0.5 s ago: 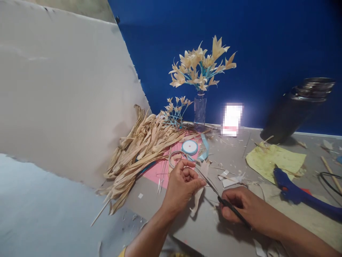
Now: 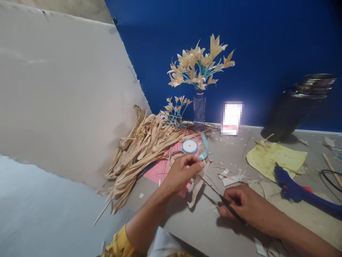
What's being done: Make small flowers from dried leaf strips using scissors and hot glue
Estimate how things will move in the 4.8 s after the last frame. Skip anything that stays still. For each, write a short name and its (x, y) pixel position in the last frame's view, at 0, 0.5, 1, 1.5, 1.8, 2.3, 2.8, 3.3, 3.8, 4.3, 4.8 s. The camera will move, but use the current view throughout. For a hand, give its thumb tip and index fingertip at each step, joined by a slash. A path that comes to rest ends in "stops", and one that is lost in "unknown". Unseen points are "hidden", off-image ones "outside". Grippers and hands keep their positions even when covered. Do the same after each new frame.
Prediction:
small black-handled scissors: (222, 198) (236, 175) (246, 175) (249, 175) (249, 175) (248, 171) (231, 180) (228, 185) (229, 186) (230, 191) (229, 193)
long dried leaf strip: (197, 186) (194, 188) (191, 190) (187, 193) stops
small dried leaf petal piece: hidden (216, 179) (223, 179) (228, 180) (228, 180) (230, 184) (214, 166) (209, 165) (210, 168) (209, 170) (203, 166)
left hand: (204, 165)/(202, 169) (218, 174)/(212, 176) (227, 177)/(219, 184) (233, 176)/(224, 184) (232, 175)/(226, 184) (238, 186)/(228, 191) (220, 168)/(214, 174) (215, 167)/(211, 172) (213, 170)/(208, 174) (212, 173)/(208, 176) (205, 167)/(199, 170)
right hand: (217, 210)/(237, 211) (221, 190)/(221, 181) (227, 186)/(228, 184) (230, 183)/(232, 181) (230, 182)/(233, 180) (229, 178)/(232, 173) (230, 187)/(227, 204) (219, 196)/(235, 209) (230, 195)/(231, 213) (226, 201)/(237, 216) (224, 206)/(241, 216)

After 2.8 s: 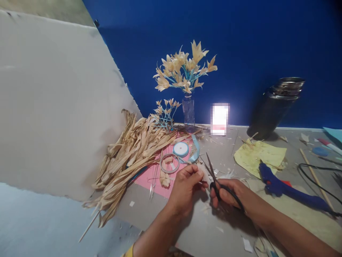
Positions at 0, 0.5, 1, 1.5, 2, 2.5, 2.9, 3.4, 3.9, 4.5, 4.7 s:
small black-handled scissors: (216, 183) (215, 188) (215, 190) (216, 194) (216, 196) (215, 192) (215, 195) (215, 196) (215, 193) (235, 172) (237, 172)
small dried leaf petal piece: (202, 170) (197, 169) (199, 172) (197, 174) (191, 170) (190, 169) (192, 169) (191, 169) (192, 170) (215, 179) (216, 181)
left hand: (208, 172)/(202, 177) (203, 170)/(199, 175) (201, 174)/(197, 178) (200, 177)/(196, 180) (193, 171)/(188, 174) (192, 169)/(186, 173) (194, 168)/(189, 175) (195, 168)/(188, 174) (194, 169)/(188, 174) (218, 178)/(211, 183) (217, 178)/(213, 185)
right hand: (216, 191)/(216, 206) (208, 199)/(224, 210) (216, 199)/(219, 215) (213, 205)/(225, 217) (212, 209)/(229, 217) (211, 206)/(225, 219) (217, 205)/(223, 222) (212, 206)/(228, 219) (209, 203)/(225, 218) (216, 181)/(220, 177) (218, 179)/(222, 178)

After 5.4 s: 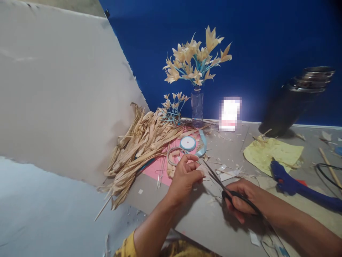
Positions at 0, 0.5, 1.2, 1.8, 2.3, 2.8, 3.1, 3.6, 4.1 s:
small black-handled scissors: (224, 189) (224, 189) (241, 171) (232, 166) (227, 173) (227, 171) (227, 173) (227, 172) (249, 163)
small dried leaf petal piece: (203, 170) (205, 173) (227, 177) (218, 149) (216, 149) (216, 151) (216, 152) (216, 151) (230, 166)
left hand: (204, 175)/(198, 161) (209, 176)/(203, 160) (235, 181)/(224, 181) (224, 150)/(215, 153) (222, 149)/(213, 154) (221, 152)/(212, 155) (222, 153)/(214, 156) (222, 153)/(214, 157) (234, 166)/(223, 167)
right hand: (230, 199)/(236, 216) (219, 198)/(237, 210) (226, 181)/(228, 176) (227, 170)/(227, 184) (216, 181)/(231, 190) (219, 178)/(228, 192) (216, 180)/(231, 192) (218, 178)/(231, 195) (227, 170)/(232, 166)

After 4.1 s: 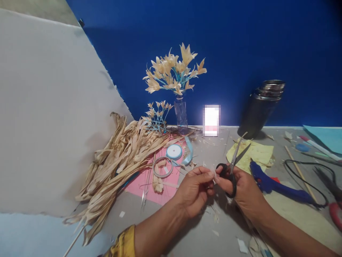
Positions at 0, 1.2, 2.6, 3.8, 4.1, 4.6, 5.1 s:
small black-handled scissors: (231, 168) (228, 172) (210, 183) (210, 183) (212, 180) (232, 168) (237, 168)
small dried leaf petal piece: (214, 174) (215, 181) (200, 163) (199, 162) (203, 168) (216, 178) (216, 179)
left hand: (217, 174)/(208, 176) (216, 175)/(212, 183) (204, 162)/(199, 170) (203, 162)/(197, 168) (204, 162)/(199, 167) (220, 184)/(214, 172) (217, 173)/(210, 176)
right hand: (211, 178)/(216, 173) (214, 186)/(219, 183) (201, 193)/(214, 204) (199, 194)/(214, 204) (201, 187)/(215, 199) (216, 178)/(220, 173) (217, 174)/(221, 173)

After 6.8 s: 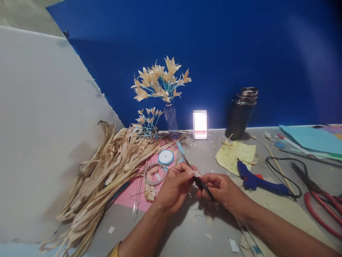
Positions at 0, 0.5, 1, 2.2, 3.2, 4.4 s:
small black-handled scissors: (197, 180) (195, 200) (198, 204) stops
blue hot glue gun: (256, 182) (256, 182) (256, 182) (256, 182) (256, 182) (275, 160)
small dried leaf petal piece: (196, 173) (189, 162) (199, 171) (203, 178) (205, 178) hidden
left hand: (197, 170)/(192, 176) (188, 160)/(186, 165) (199, 166)/(198, 174) (204, 173)/(202, 181) (207, 179)/(204, 183) (218, 165)/(222, 168)
right hand: (197, 191)/(198, 189) (205, 205)/(203, 205) (203, 197)/(201, 199) (206, 177)/(209, 186) (206, 180)/(207, 186) (274, 161)/(266, 166)

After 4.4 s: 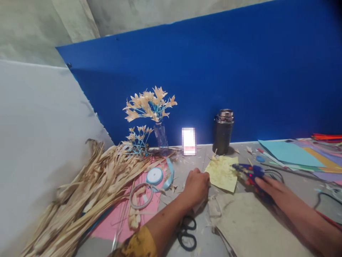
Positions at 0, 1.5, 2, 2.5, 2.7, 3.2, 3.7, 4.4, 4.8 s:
blue hot glue gun: (254, 175) (250, 187) (246, 188) (242, 188) (241, 185) (239, 184) (234, 193) (239, 197) (239, 197)
small dried leaf petal piece: hidden (212, 174) (213, 174) (210, 171) (209, 169) (209, 169) (212, 171) (218, 175) (219, 177)
left hand: (205, 183)/(209, 186) (212, 170)/(212, 173) (213, 170)/(211, 173) (211, 169)/(210, 172) (210, 168)/(208, 173) (210, 169)/(209, 173) (215, 170)/(214, 173) (216, 173)/(217, 176) (220, 177)/(215, 178)
right hand: (253, 176)/(248, 181) (243, 195)/(240, 191) unknown

